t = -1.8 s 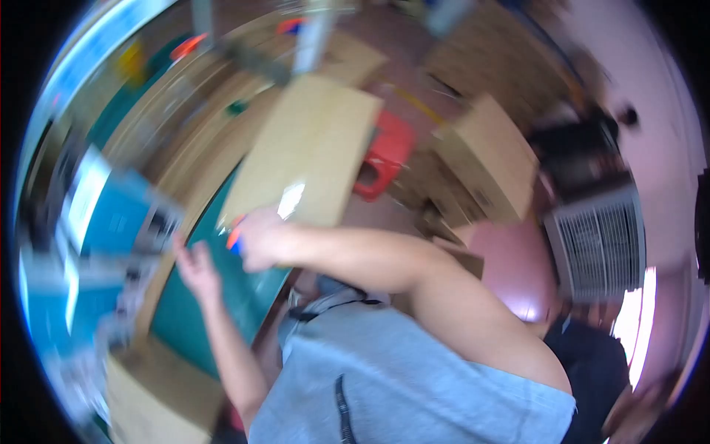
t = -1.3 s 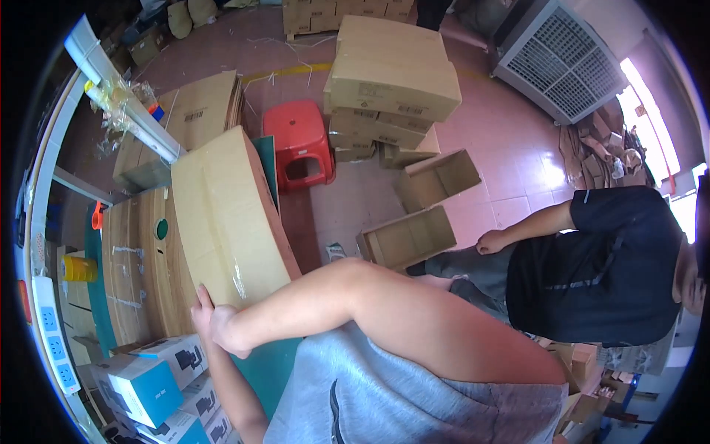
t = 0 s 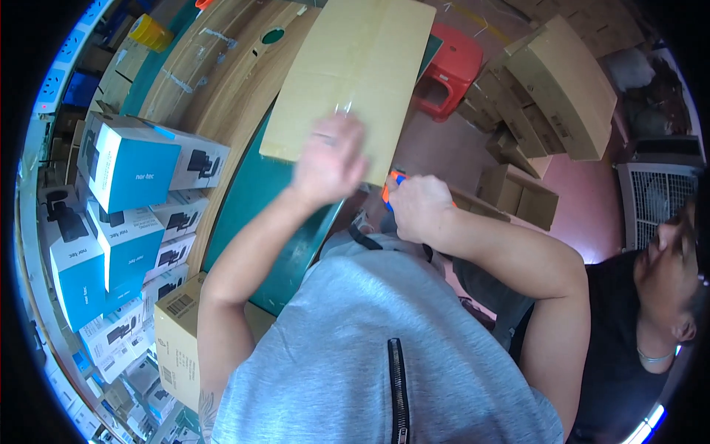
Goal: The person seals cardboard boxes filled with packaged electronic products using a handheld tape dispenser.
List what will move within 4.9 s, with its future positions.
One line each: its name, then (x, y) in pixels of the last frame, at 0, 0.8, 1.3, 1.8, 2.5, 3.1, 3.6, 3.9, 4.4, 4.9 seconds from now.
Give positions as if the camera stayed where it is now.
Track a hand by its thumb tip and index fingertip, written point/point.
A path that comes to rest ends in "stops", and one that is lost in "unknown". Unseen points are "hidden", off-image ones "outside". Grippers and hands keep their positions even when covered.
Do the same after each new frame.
orange and blue tape dispenser with yellow tape: (393, 189) (421, 187) (449, 180) (425, 93) (459, 126) (459, 54) (453, 122) (436, 143) (486, 132) (601, 113)
brown cardboard carton: (349, 83) (354, 81) (359, 81) (359, 81) (367, 91) (346, 117) (344, 144) (339, 131) (373, 115) (510, 51)
left hand: (357, 157)/(358, 127) (397, 178)/(397, 154) (388, 187)/(389, 164) (291, 143)/(290, 128) (285, 159)/(286, 146) (266, 22)/(287, 23) (254, 116)/(287, 103) (277, 147)/(300, 142) (275, 118)/(312, 108) outside/(491, 13)
right hand: (407, 218)/(406, 193) (413, 186)/(423, 174) (454, 181)/(449, 172) (430, 105)/(423, 81) (459, 135)/(459, 115) (473, 64)/(471, 51) (460, 140)/(453, 121) (437, 154)/(434, 138) (491, 148)/(480, 120) (594, 126)/(601, 118)

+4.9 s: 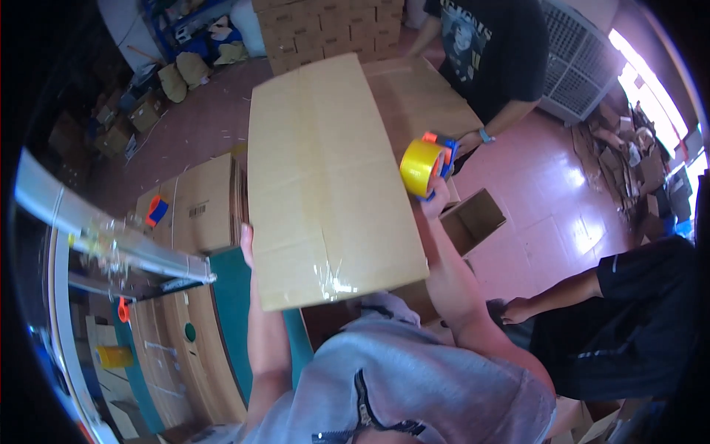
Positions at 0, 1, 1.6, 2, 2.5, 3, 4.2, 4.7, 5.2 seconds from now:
orange and blue tape dispenser with yellow tape: (428, 164) (471, 100) (290, 349) (294, 407) (307, 415) (309, 406) (295, 408) outside outside
brown cardboard carton: (327, 183) (393, 111) hidden hidden hidden hidden hidden hidden hidden
left hand: (243, 225)/(274, 205) (371, 149)/(368, 151) (322, 420)/(322, 416) (352, 408)/(351, 403) (387, 399)/(388, 394) (377, 401)/(380, 397) (402, 416)/(407, 414) outside outside
right hand: (435, 185)/(432, 170) (442, 85)/(435, 97) (293, 342)/(291, 354) (293, 405)/(296, 409) (306, 410)/(306, 415) (309, 402)/(308, 407) (299, 404)/(298, 411) outside outside

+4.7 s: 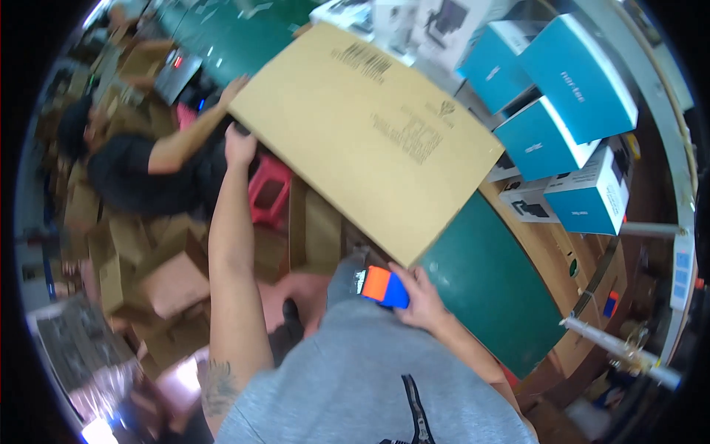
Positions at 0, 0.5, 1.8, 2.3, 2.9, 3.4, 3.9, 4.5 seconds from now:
orange and blue tape dispenser with yellow tape: (384, 286) (399, 258) (550, 375) (596, 364) (557, 318) (519, 297) (522, 297) (583, 296)
brown cardboard carton: (361, 139) (361, 136) (531, 328) (509, 310) (505, 305) stops
left hand: (251, 127)/(235, 124) (243, 116)/(243, 107) (483, 314)/(479, 263) (477, 298)/(499, 266) (487, 293)/(505, 258) (518, 288)/(514, 278) (529, 288)/(521, 296) (476, 244)/(471, 227)
right hand: (396, 298)/(397, 268) (399, 280)/(425, 267) (559, 379)/(547, 358) (605, 360)/(596, 351) (556, 329)/(554, 308) (510, 305)/(528, 286) (508, 305)/(529, 287) (575, 307)/(581, 283)

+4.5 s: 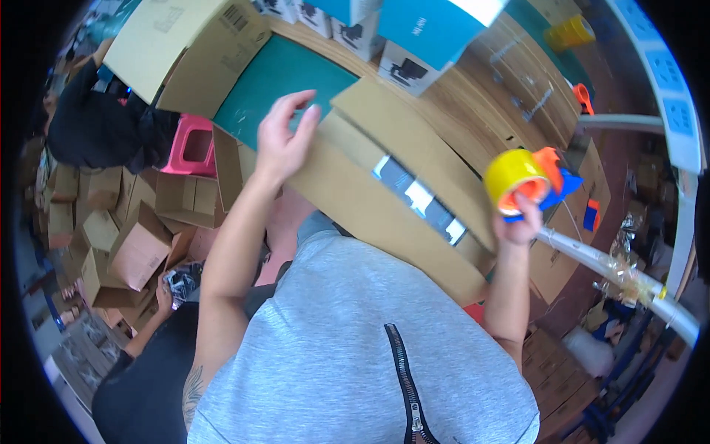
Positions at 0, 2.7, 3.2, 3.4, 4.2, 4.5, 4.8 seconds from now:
orange and blue tape dispenser with yellow tape: (529, 184) (546, 233) (512, 330) (514, 323) (477, 281) (461, 332) (472, 326)
brown cardboard carton: (399, 194) (434, 235) (454, 234) (456, 220) (450, 230) (443, 227) (438, 230)
left hand: (316, 112)/(313, 96) (372, 162)/(358, 141) (502, 197)/(510, 154) (507, 198)/(510, 160) (503, 176)/(519, 138) (510, 163)/(527, 137) (506, 164)/(517, 124)
right hand: (517, 199)/(524, 168) (525, 273)/(523, 256) (520, 328)/(512, 315) (513, 333)/(511, 308) (470, 294)/(476, 267) (454, 335)/(465, 318) (468, 327)/(477, 315)

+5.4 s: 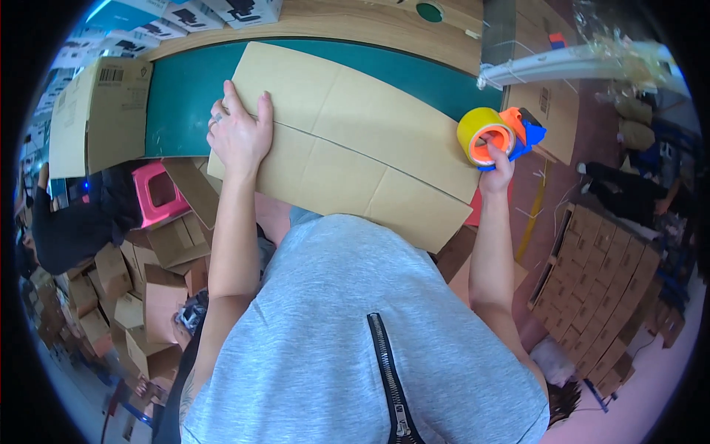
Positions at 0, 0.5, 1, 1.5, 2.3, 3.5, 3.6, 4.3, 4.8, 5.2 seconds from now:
orange and blue tape dispenser with yellow tape: (498, 138) (498, 129) (463, 184) (438, 191) (376, 133) (257, 116) (254, 116) (323, 137) (416, 165) (489, 210)
brown cardboard carton: (346, 150) (348, 146) (352, 147) (346, 142) (345, 138) (345, 138) (340, 141) (336, 144) (370, 165) (372, 161)
left hand: (265, 96)/(226, 84) (411, 157)/(394, 106) (381, 147)/(365, 95) (290, 82)/(234, 72) (310, 114)/(308, 104) (240, 94)/(240, 99) (245, 97)/(243, 97) (225, 112)/(230, 118) (338, 105)/(303, 64) (424, 137)/(421, 101)
right hand: (493, 145)/(499, 123) (493, 138)/(492, 115) (451, 196)/(467, 161) (433, 201)/(441, 172) (364, 149)/(373, 115) (274, 130)/(246, 95) (270, 128)/(247, 95) (344, 139)/(317, 112) (447, 182)/(418, 149) (501, 219)/(481, 188)

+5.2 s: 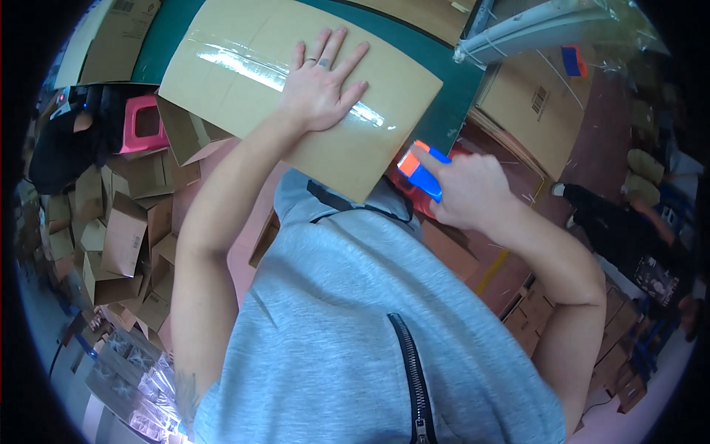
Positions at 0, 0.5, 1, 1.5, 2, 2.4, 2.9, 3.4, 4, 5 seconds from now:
orange and blue tape dispenser with yellow tape: (424, 173) (439, 159) (447, 117) (390, 204) (351, 228) (362, 232) (365, 225) (333, 185) (425, 193) (195, 71)
brown cardboard carton: (300, 94) (308, 81) (305, 79) (306, 83) (314, 94) (324, 75) (318, 72) (318, 72) (325, 69) (247, 21)
left hand: (363, 79)/(366, 43) (395, 176)/(409, 147) (422, 84)/(427, 57) (419, 76)/(425, 45) (406, 126)/(437, 117) (352, 197)/(374, 175) (387, 215)/(410, 201) (466, 37)/(473, 49) outside/(369, 0) outside
right hand: (438, 188)/(419, 145) (441, 169)/(445, 153) (482, 100)/(484, 91) (395, 195)/(414, 173) (343, 238)/(370, 217) (358, 231)/(370, 226) (377, 226)/(388, 223) (318, 198)/(339, 189) (408, 190)/(439, 196) (177, 100)/(208, 58)

